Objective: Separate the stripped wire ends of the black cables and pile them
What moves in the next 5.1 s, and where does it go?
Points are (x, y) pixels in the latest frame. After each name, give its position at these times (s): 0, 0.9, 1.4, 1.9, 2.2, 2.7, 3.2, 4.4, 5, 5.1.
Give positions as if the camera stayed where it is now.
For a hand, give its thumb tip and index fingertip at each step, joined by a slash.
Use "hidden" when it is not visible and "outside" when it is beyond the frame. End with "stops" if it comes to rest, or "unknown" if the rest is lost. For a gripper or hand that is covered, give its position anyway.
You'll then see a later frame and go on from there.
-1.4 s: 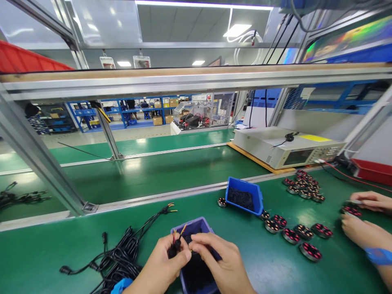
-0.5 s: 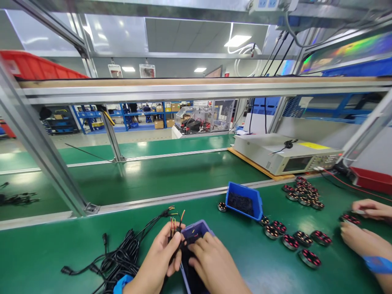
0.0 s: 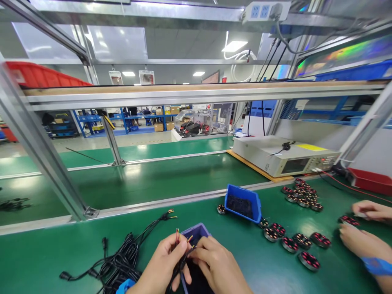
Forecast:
bunch of black cables with stripped ends: (182, 257) (183, 263) (183, 264) (182, 267) (182, 269) (182, 269) (183, 269) (183, 272) (181, 270) (181, 270)
left hand: (190, 235)/(189, 249) (192, 245)/(186, 257) (193, 246)/(187, 258) (192, 245)/(186, 258) (194, 248)/(186, 262) (194, 250)/(187, 262) (194, 251)/(187, 263) (197, 256)/(189, 267) (194, 249)/(187, 262) (194, 249)/(186, 261)
right hand: (198, 252)/(189, 261) (199, 244)/(195, 252) (196, 243)/(193, 255) (202, 238)/(197, 246) (200, 239)/(198, 251) (201, 238)/(199, 250) (201, 239)/(199, 250) (201, 244)/(199, 256) (199, 243)/(199, 257) (198, 242)/(198, 257)

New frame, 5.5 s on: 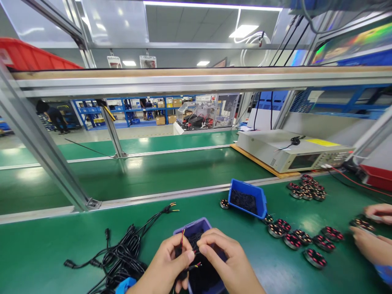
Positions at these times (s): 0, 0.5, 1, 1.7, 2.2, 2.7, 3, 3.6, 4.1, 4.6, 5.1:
bunch of black cables with stripped ends: (184, 265) (185, 265) (188, 258) (186, 267) (186, 269) (187, 271) (187, 271) (188, 271) (187, 275) stops
left hand: (197, 244)/(188, 255) (194, 246)/(193, 250) (194, 244)/(188, 247) (197, 248)/(188, 255) (196, 248)/(189, 257) (198, 252)/(191, 259) (198, 253)/(190, 259) (200, 251)/(193, 257) (199, 256)/(192, 261) stops
right hand: (200, 240)/(198, 253) (199, 244)/(198, 253) (203, 240)/(196, 238) (200, 242)/(192, 247) (200, 241)/(199, 241) (204, 243)/(199, 246) (203, 241)/(199, 246) (201, 245)/(195, 249) (197, 244)/(196, 248) (197, 247)/(194, 254) (206, 245)/(196, 254)

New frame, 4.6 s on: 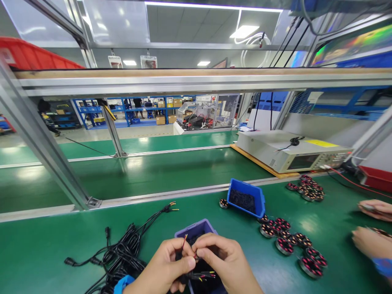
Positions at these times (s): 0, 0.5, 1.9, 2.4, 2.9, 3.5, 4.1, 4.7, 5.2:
bunch of black cables with stripped ends: (187, 272) (186, 272) (183, 270) (184, 236) (187, 260) (188, 265) (189, 271) stops
left hand: (199, 255)/(192, 260) (199, 254)/(191, 261) (190, 258)/(186, 249) (183, 241)/(181, 239) (184, 240)/(185, 251) (196, 248)/(186, 255) (199, 253)/(185, 258) (195, 250)/(188, 257) (194, 248)/(188, 258)
right hand: (197, 245)/(194, 252) (205, 244)/(195, 252) (190, 256)/(186, 258) unknown

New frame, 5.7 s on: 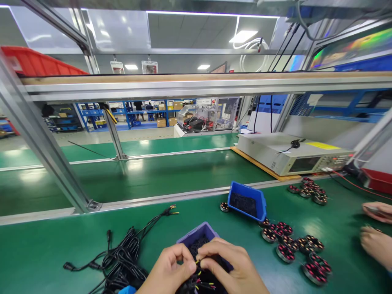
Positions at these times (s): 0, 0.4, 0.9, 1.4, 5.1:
bunch of black cables with stripped ends: (192, 279) (189, 279) (190, 280) (189, 276) (117, 183)
smaller bunch of black cables with stripped ends: (131, 247) (131, 247) (131, 247) (131, 247) (182, 247)
left hand: (197, 258)/(190, 267) (196, 256)/(189, 266) (195, 256)/(189, 265) (192, 253)/(189, 259) (193, 238)/(191, 241)
right hand: (204, 254)/(199, 258) (202, 247)/(199, 246) (198, 252)/(193, 255) (199, 254)/(196, 260) (203, 249)/(198, 258)

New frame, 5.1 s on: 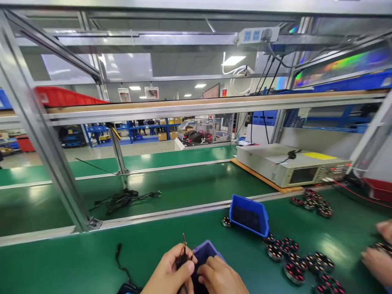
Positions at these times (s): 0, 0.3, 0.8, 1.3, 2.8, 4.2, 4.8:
smaller bunch of black cables with stripped ends: (181, 261) (187, 272) (183, 273) (182, 273) (181, 275) (183, 278) (182, 278)
left hand: (193, 253)/(192, 258) (201, 260)/(197, 272) (198, 258)/(191, 270) (198, 258)/(192, 272) (195, 258)/(191, 272) (200, 264)/(194, 280) (200, 266)/(192, 280)
right hand: (206, 270)/(201, 280) (200, 266)/(198, 277) (209, 258)/(202, 264) (208, 258)/(201, 265) (207, 259)/(200, 265) (204, 258)/(196, 259) (205, 258)/(198, 262)

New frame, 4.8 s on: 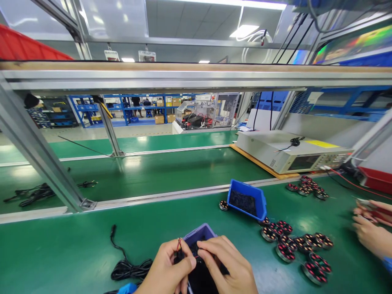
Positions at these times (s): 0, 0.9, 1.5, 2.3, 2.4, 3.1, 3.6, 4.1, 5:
smaller bunch of black cables with stripped ends: (179, 257) (179, 256) (181, 251) (184, 261) (184, 261) (181, 260) (181, 260) (181, 265) (182, 265)
left hand: (198, 250)/(190, 262) (196, 250)/(190, 258) (193, 252)/(189, 249) (199, 243)/(194, 255) (198, 243)/(193, 255) (198, 248)/(194, 258) (196, 246)/(195, 257) (198, 248)/(193, 262) (200, 252)/(199, 260)
right hand: (205, 246)/(197, 248) (201, 252)/(194, 250) (200, 273)/(200, 283) (195, 268)/(194, 272) (197, 262)/(195, 271) (205, 240)/(203, 252) (200, 245)/(197, 256) (206, 240)/(203, 249) (201, 243)/(202, 257)

